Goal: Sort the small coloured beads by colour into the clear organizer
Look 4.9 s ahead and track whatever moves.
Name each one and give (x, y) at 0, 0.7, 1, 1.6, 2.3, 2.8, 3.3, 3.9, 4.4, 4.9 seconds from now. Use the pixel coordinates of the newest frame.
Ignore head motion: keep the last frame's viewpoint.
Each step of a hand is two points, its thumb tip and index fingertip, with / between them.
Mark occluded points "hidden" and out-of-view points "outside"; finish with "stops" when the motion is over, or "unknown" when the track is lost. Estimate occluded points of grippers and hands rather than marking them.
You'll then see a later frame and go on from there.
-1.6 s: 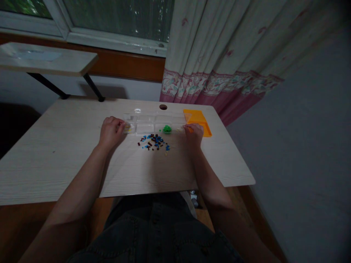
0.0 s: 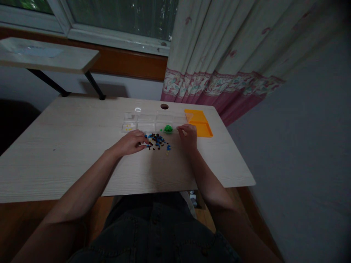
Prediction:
left hand: (147, 147)/(149, 145) (145, 141)/(148, 140) (148, 142)/(151, 141) (150, 142)/(149, 142) (141, 133)/(139, 133) (122, 122)/(121, 123) (122, 122)/(121, 124) (140, 136)/(140, 137) (147, 150)/(148, 148) (149, 142)/(152, 139)
right hand: (178, 128)/(177, 129) (165, 137)/(163, 137) (159, 143)/(157, 142) (161, 148)/(160, 145) (166, 138)/(166, 138) (188, 126)/(187, 127) (188, 126)/(186, 126) (187, 126)/(184, 126) (184, 126)/(181, 127) (171, 133)/(169, 134)

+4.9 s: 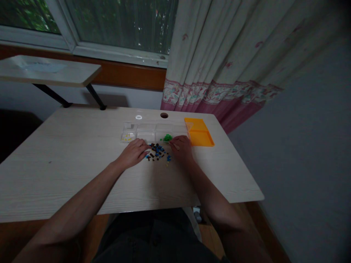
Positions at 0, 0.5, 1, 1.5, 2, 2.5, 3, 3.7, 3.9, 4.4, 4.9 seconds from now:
left hand: (148, 152)/(151, 148) (148, 152)/(150, 150) (151, 151)/(149, 152) (148, 146)/(147, 147) (147, 145)/(145, 145) (141, 141)/(140, 142) (141, 142)/(141, 142) (125, 132)/(124, 133) (124, 132)/(124, 133) (125, 132)/(125, 132) (129, 134)/(128, 135)
right hand: (171, 142)/(169, 143) (164, 148)/(163, 148) (164, 151)/(163, 148) (166, 147)/(164, 147) (165, 148)/(163, 147) (164, 148)/(164, 148) (165, 149)/(165, 149) (184, 135)/(183, 135) (184, 134)/(183, 134) (183, 134)/(181, 134) (179, 135)/(177, 136)

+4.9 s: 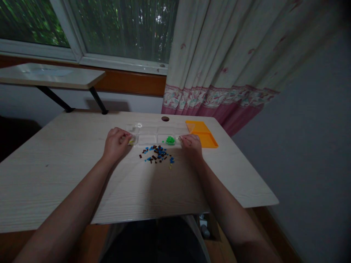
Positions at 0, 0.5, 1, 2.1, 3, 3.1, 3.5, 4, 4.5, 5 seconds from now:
left hand: (131, 136)/(130, 137) (152, 154)/(155, 152) (153, 155)/(155, 153) (151, 155)/(150, 153) (135, 136)/(133, 139) (131, 134)/(129, 137) (127, 133)/(125, 136) (127, 133)/(126, 135) (149, 150)/(152, 147) (152, 152)/(156, 149)
right hand: (182, 137)/(179, 138) (172, 144)/(170, 145) (166, 153)/(165, 152) (166, 152)/(165, 152) (184, 138)/(183, 140) (185, 138)/(184, 140) (184, 138)/(182, 139) (183, 138)/(181, 139) (181, 138)/(179, 139) (176, 139)/(175, 141)

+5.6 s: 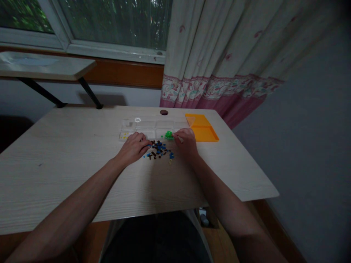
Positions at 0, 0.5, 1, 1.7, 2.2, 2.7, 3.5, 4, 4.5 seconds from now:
left hand: (149, 147)/(152, 145) (150, 148)/(150, 147) (150, 146)/(148, 146) (146, 139)/(144, 140) (132, 130)/(131, 133) (124, 127)/(123, 131) (121, 127)/(122, 128) (146, 150)/(145, 151) (149, 159)/(149, 155)
right hand: (173, 134)/(173, 137) (171, 136)/(170, 138) (166, 143)/(165, 144) (163, 149)/(161, 149) (178, 132)/(177, 134) (186, 130)/(184, 131) stops

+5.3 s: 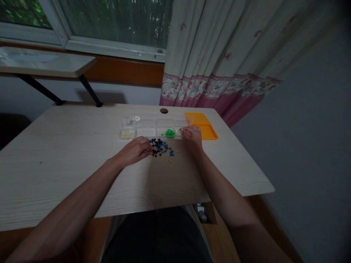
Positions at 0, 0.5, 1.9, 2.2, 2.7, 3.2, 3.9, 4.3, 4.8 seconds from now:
left hand: (152, 152)/(151, 153) (148, 142)/(145, 143) (143, 135)/(143, 141) (146, 147)/(146, 147) (148, 149)/(148, 149) (151, 150)/(148, 150) (153, 152)/(154, 149) (153, 150)/(151, 150) (138, 131)/(136, 134)

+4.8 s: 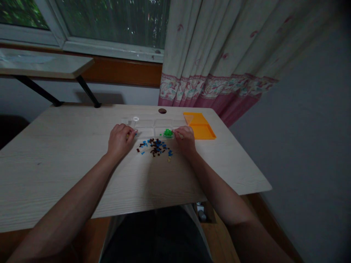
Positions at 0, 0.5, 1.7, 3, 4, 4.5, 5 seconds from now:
dark brown bead: hidden hidden (157, 144) (194, 130) (192, 129) stops
left hand: (136, 132)/(133, 134) (134, 131)/(133, 131) (135, 132)/(135, 132) (136, 133)/(137, 133) (146, 147)/(145, 143) (146, 146)/(144, 146) (148, 144)/(145, 145)
right hand: (174, 131)/(173, 133) (169, 135)/(168, 136) (158, 145)/(157, 144) (200, 126)/(200, 127) (185, 127)/(184, 128) (165, 147)/(163, 147) (161, 152)/(159, 151)

